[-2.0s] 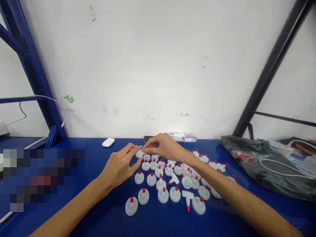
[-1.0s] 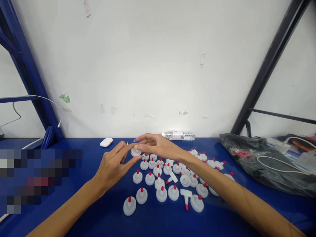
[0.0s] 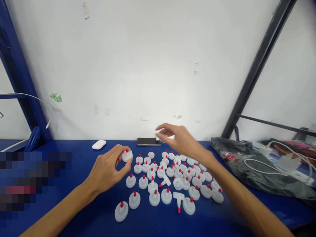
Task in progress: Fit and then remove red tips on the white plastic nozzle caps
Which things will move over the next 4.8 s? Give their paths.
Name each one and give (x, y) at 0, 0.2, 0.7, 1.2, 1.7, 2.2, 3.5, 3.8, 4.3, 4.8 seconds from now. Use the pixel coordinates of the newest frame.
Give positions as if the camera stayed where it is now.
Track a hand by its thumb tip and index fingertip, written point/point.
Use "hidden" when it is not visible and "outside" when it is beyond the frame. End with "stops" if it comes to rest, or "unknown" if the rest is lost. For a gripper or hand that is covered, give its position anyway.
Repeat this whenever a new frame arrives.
white plastic nozzle cap: (127, 156) (127, 159) (126, 161) (124, 165) stops
white plastic nozzle cap: hidden (129, 151) (129, 151) (129, 151) (129, 151) (129, 151) (125, 157) stops
white plastic nozzle cap: (183, 157) (183, 157) (194, 146) (191, 154) (185, 156) (179, 153) (180, 155) (180, 152) (182, 156) (182, 154)
small red tip: (127, 151) (127, 153) (126, 154) (126, 160) stops
left hand: (129, 158)/(130, 153) (129, 160)/(129, 160) (129, 160)/(128, 162) (126, 165)/(126, 164) (126, 155)/(127, 155) (119, 149)/(124, 149) (128, 151)/(129, 153) stops
right hand: (158, 136)/(155, 132) (187, 134)/(185, 134) (189, 143)/(188, 143) (184, 151)/(184, 153) (180, 150)/(177, 148) (180, 149)/(178, 150) (179, 152)/(178, 153) (180, 149)/(179, 150) (178, 152)/(177, 152) (176, 152)/(174, 153)

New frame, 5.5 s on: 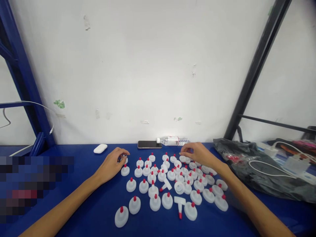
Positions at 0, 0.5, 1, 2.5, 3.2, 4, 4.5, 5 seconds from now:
white plastic nozzle cap: hidden hidden hidden (110, 169) (114, 167) (117, 166) (119, 153) (139, 164)
small red tip: hidden hidden hidden hidden hidden hidden (176, 143) (153, 161)
left hand: (127, 156)/(129, 155) (127, 153)/(130, 156) (133, 156)/(130, 153) (143, 185)/(154, 181) (117, 157)/(119, 157) (119, 166)/(123, 160) (122, 153)/(123, 151) (141, 169)/(143, 156)
right hand: (180, 154)/(181, 155) (185, 162)/(184, 164) (180, 151)/(176, 147) (140, 199)/(132, 186) (173, 146)/(173, 148) (184, 162)/(181, 161) (177, 145)/(175, 145) (152, 165)/(152, 162)

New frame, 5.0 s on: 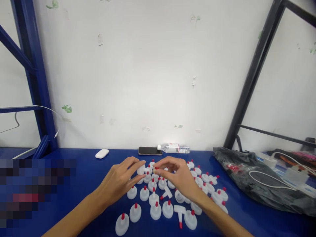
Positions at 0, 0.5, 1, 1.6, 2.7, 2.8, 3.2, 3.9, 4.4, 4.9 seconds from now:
white plastic nozzle cap: (142, 170) (144, 176) (143, 176) (147, 183) (127, 158) (125, 162) (128, 171) stops
small red tip: (156, 167) (149, 174) (150, 174) hidden (127, 153) (124, 157) hidden hidden hidden hidden
left hand: (143, 175)/(146, 162) (146, 179)/(149, 169) (145, 181)/(148, 168) (144, 183)/(149, 175) (129, 160)/(131, 152) (128, 162)/(129, 159) (130, 165)/(130, 167) (132, 162)/(136, 162) (139, 169)/(141, 168) (139, 170)/(143, 168)
right hand: (154, 171)/(154, 168) (151, 179)/(148, 175) (153, 181)/(150, 175) (151, 201)/(145, 178) (169, 152)/(164, 151) (172, 151)/(170, 150) (173, 157)/(176, 163) (170, 158)/(173, 166) (169, 157)/(171, 166) (168, 157)/(167, 164)

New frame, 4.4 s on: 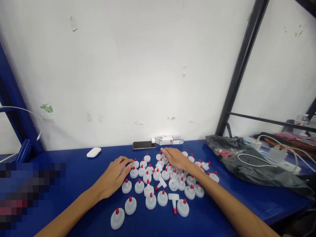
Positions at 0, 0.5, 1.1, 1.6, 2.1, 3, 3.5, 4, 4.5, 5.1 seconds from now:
left hand: (131, 164)/(135, 163) (132, 165)/(137, 163) (131, 164)/(137, 161) (130, 161)/(135, 160) (131, 161)/(135, 159) (129, 161)/(134, 158) (129, 163)/(135, 158) (124, 158)/(129, 157) (122, 161)/(125, 162) (123, 161)/(126, 161)
right hand: (162, 149)/(165, 158) (161, 150)/(161, 156) (188, 123)/(178, 133) (198, 126)/(188, 134) (186, 130)/(179, 139) (185, 135)/(180, 145) (175, 138)/(169, 149) (180, 139)/(176, 148) (174, 143)/(175, 148) (174, 144)/(175, 148)

